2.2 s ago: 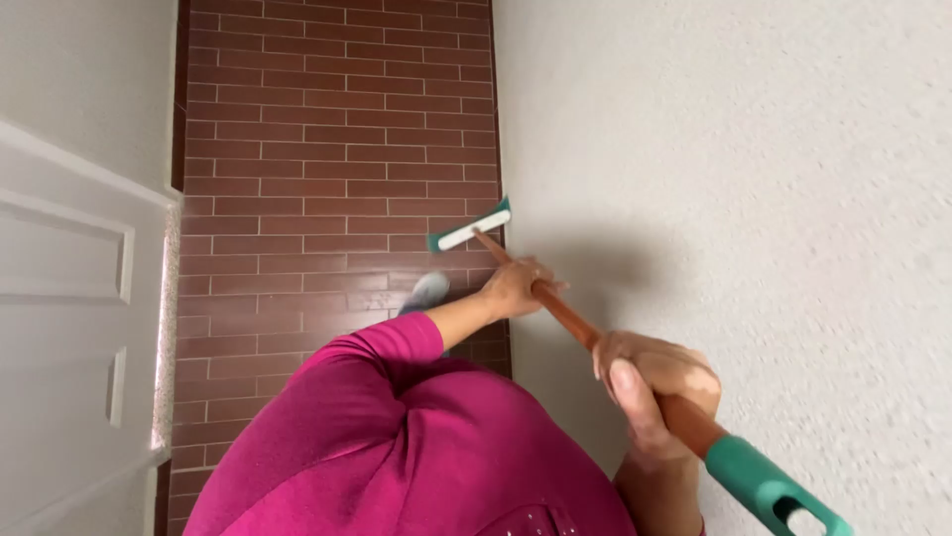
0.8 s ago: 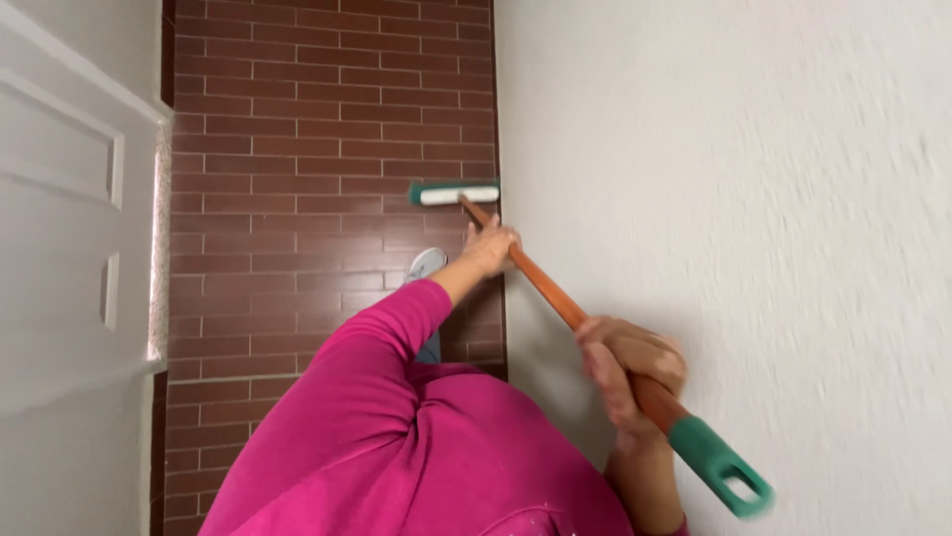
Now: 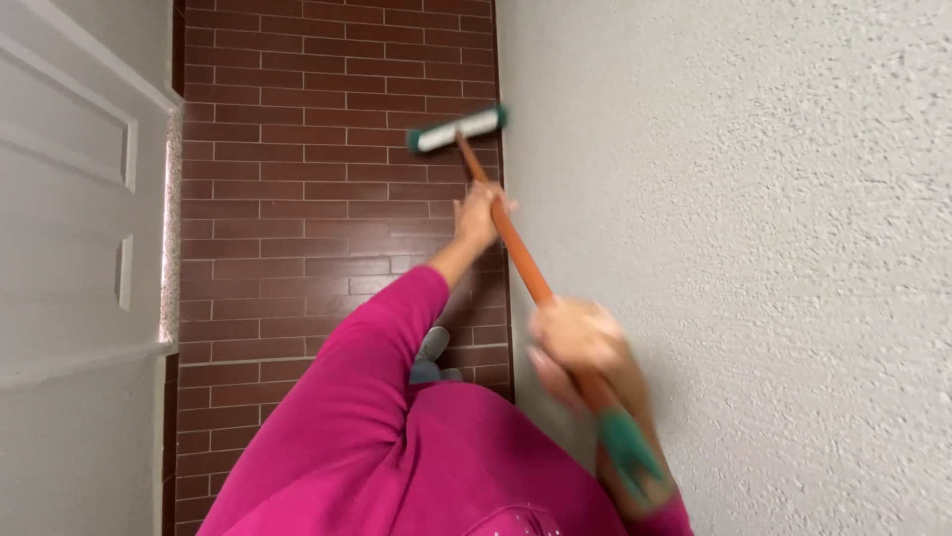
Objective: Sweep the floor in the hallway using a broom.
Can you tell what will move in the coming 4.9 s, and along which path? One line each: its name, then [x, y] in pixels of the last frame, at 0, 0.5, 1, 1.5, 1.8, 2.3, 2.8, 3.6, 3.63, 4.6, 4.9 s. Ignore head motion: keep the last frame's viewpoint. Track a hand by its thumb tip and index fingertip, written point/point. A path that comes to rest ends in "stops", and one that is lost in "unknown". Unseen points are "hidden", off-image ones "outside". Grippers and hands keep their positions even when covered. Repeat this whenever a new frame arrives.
broom with orange handle and green bristles: [506, 232] [493, 215] [512, 364] [527, 402] [515, 282] [493, 201] [512, 292] [496, 276] [494, 269] [535, 274] [527, 285]
left hand: [511, 209]/[503, 204] [493, 220]/[499, 194] [520, 325]/[509, 313] [534, 344]/[520, 343] [529, 254]/[518, 251] [504, 253]/[519, 220] [511, 284]/[512, 265] [501, 228]/[491, 227] [500, 235]/[492, 228] [531, 268]/[540, 252] [540, 274]/[521, 278]
right hand: [534, 347]/[567, 359] [490, 275]/[512, 295] outside outside [526, 377]/[543, 382] [510, 258]/[521, 273] [574, 379]/[584, 416] [505, 394]/[544, 405] [497, 374]/[533, 385] [598, 321]/[603, 359] [594, 326]/[605, 360]

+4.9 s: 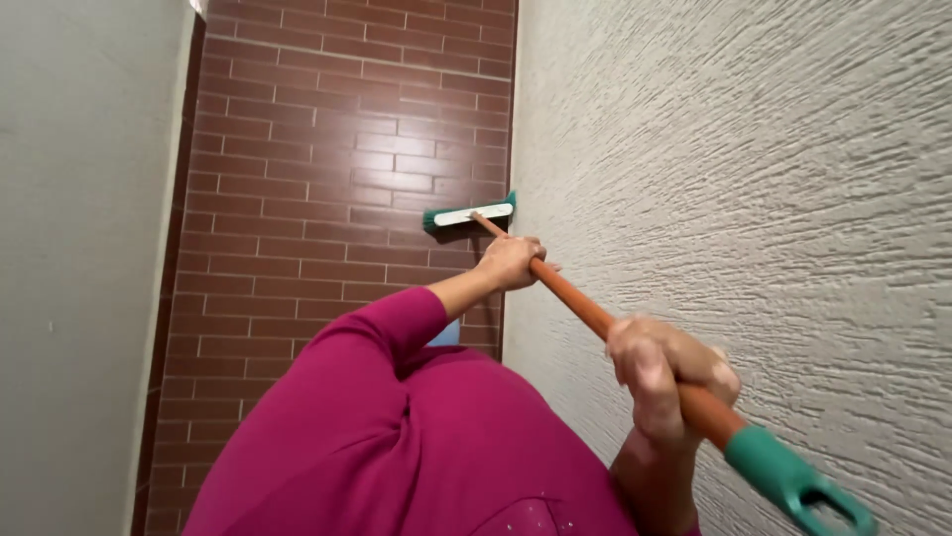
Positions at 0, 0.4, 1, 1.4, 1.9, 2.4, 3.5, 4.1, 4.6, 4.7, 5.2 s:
broom with orange handle and green bristles: [550, 278] [526, 188] [524, 175] [535, 247] [540, 338] [507, 170] [558, 261] [511, 166] [521, 172] [536, 185] [562, 299]
left hand: [558, 268]/[535, 269] [537, 179]/[524, 172] [513, 201]/[527, 173] [529, 238]/[528, 224] [544, 290]/[519, 291] [521, 175]/[514, 156] [565, 242]/[538, 238] [523, 163]/[516, 147] [534, 174]/[522, 162] [549, 178]/[532, 165] [567, 260]/[547, 260]
right hand: [649, 344]/[654, 386] [546, 255]/[557, 263] [539, 207]/[544, 224] [621, 360]/[610, 391] outside [495, 236]/[511, 245] [661, 344]/[658, 400] [503, 237]/[518, 247] [530, 219]/[543, 252] [559, 234]/[564, 271] [669, 449]/[668, 491]

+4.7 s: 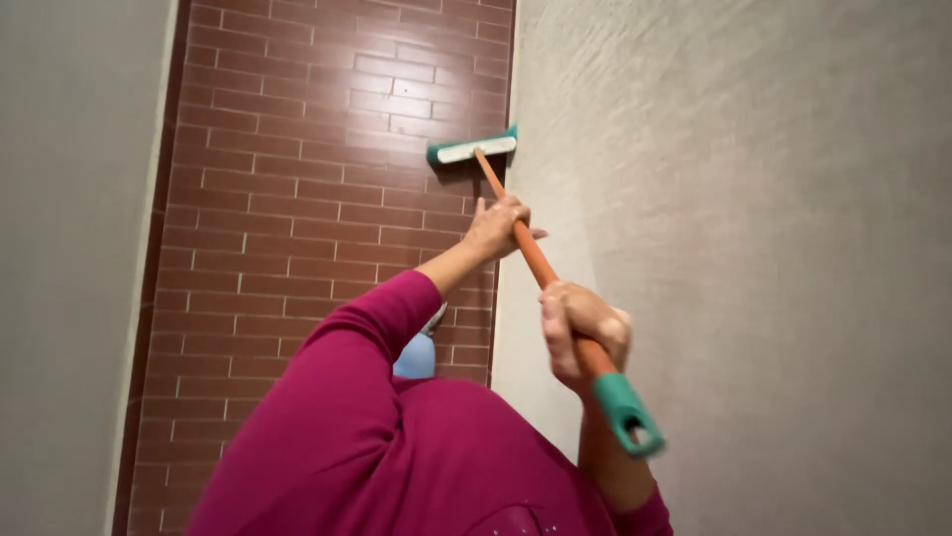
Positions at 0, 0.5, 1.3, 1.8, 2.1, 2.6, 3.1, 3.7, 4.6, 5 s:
broom with orange handle and green bristles: [528, 246] [561, 350] [502, 206] [524, 227] [530, 266] [536, 354] [504, 213] [512, 230] [517, 276] [494, 190]
left hand: [540, 234]/[523, 223] [563, 310]/[544, 311] [503, 231]/[512, 204] [502, 233]/[524, 204] [522, 250]/[524, 232] [537, 304]/[517, 308] [519, 209]/[512, 199] [511, 219]/[518, 199] [525, 243]/[513, 241] [512, 186]/[503, 182]
right hand: [551, 296]/[559, 328] [667, 489]/[672, 530] [505, 257]/[517, 267] [555, 279]/[551, 300] [592, 371]/[591, 405] outside [496, 272]/[521, 283] [507, 292]/[521, 304] [582, 443]/[614, 471] [481, 223]/[494, 229]

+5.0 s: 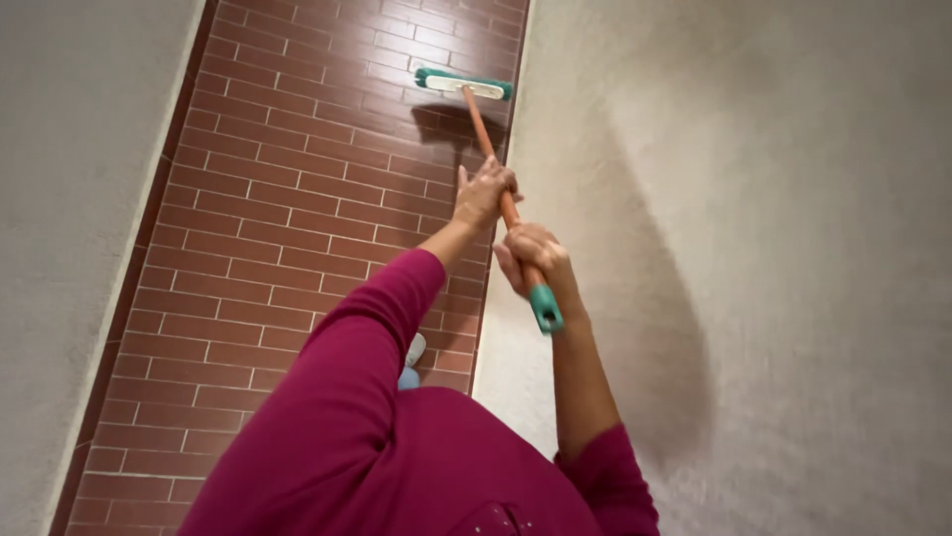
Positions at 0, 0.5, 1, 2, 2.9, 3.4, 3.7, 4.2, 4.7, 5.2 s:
broom with orange handle and green bristles: [507, 204] [514, 201] [543, 313] [518, 229] [546, 341] [529, 291] [515, 231] [523, 235] [548, 330] [538, 344]
left hand: [523, 196]/[514, 190] [510, 219]/[522, 190] [529, 284]/[523, 277] [519, 228]/[529, 209] [552, 302]/[534, 293] [536, 253]/[524, 253] [522, 213]/[517, 205] [513, 224]/[529, 208] [542, 308]/[536, 302] [545, 306]/[526, 305]
right hand: [497, 244]/[510, 251] [524, 234]/[526, 253] [651, 455]/[644, 468] [511, 284]/[522, 302] [622, 481]/[617, 526] [583, 445]/[602, 480] [508, 287]/[519, 298] [533, 318]/[539, 343] [637, 470]/[635, 495] outside

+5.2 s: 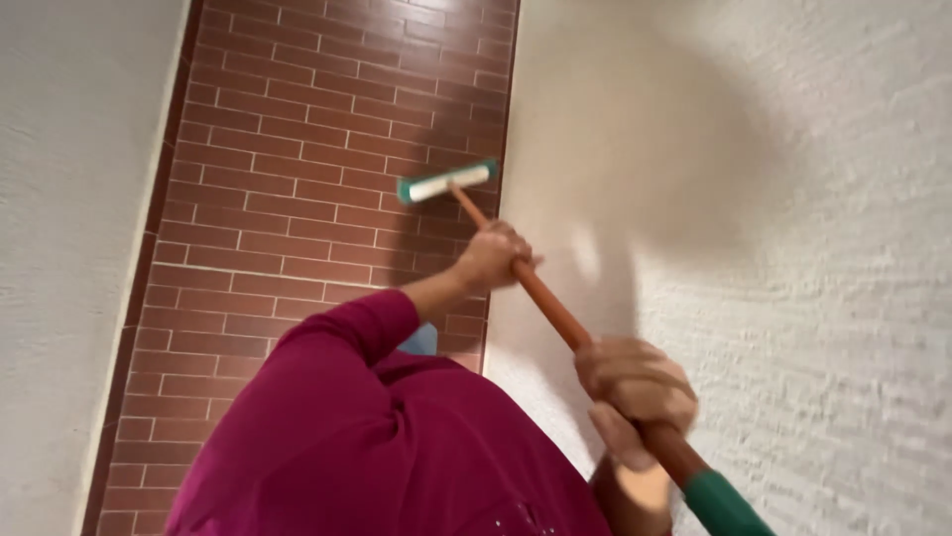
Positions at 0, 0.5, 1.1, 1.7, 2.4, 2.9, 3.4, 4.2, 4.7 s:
broom with orange handle and green bristles: [531, 283] [512, 207] [519, 229] [538, 298] [503, 190] [513, 203] [540, 261] [493, 210] [498, 226]
left hand: [540, 270]/[522, 273] [512, 205]/[517, 194] [515, 229]/[521, 220] [540, 284]/[528, 284] [505, 200]/[512, 186] [509, 213]/[515, 194] [528, 265]/[528, 257] [498, 223]/[497, 201] [493, 237]/[502, 221]
right hand: [592, 401]/[620, 413] [510, 245]/[530, 265] [543, 293]/[565, 321] [632, 421]/[650, 445] [506, 215]/[508, 224] [535, 230]/[551, 263] [630, 304]/[648, 326] [494, 231]/[517, 250] [508, 248]/[540, 278]

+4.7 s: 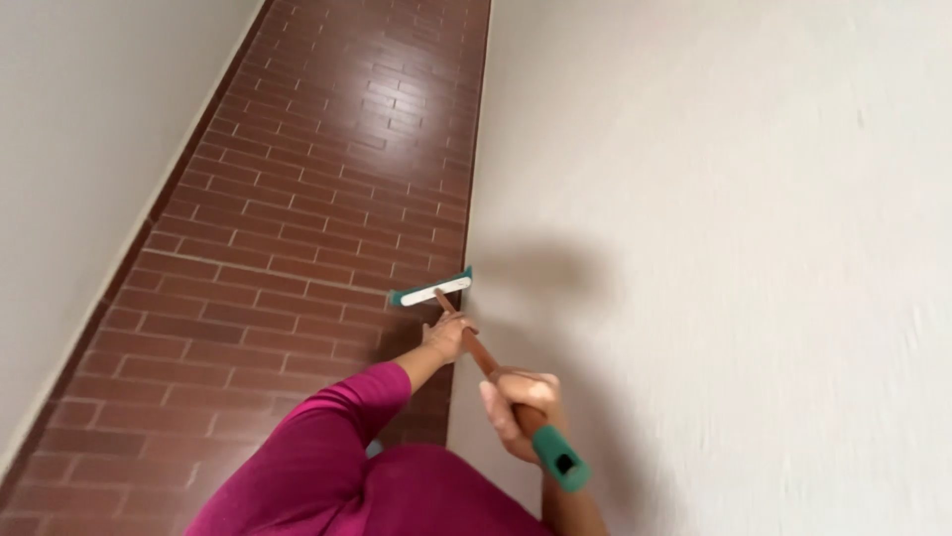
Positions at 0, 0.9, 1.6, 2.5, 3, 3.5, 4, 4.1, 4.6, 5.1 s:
broom with orange handle and green bristles: [473, 345] [482, 353] [466, 329] [502, 391] [459, 348] [473, 355] [512, 427] [515, 448] [484, 362] [480, 327]
left hand: [465, 349]/[475, 333] [475, 341]/[476, 339] [451, 345]/[467, 319] [495, 384]/[488, 383] [461, 339]/[464, 322] [478, 346]/[475, 338] [504, 398]/[507, 398] [505, 416]/[507, 413] [490, 343]/[484, 342] [471, 345]/[488, 314]
right hand: [484, 380]/[511, 411] [552, 435]/[569, 452] [484, 369]/[507, 395] [621, 488]/[635, 501] [461, 433]/[475, 442] [491, 412]/[512, 436] outside outside [529, 448]/[538, 471] [487, 365]/[497, 387]

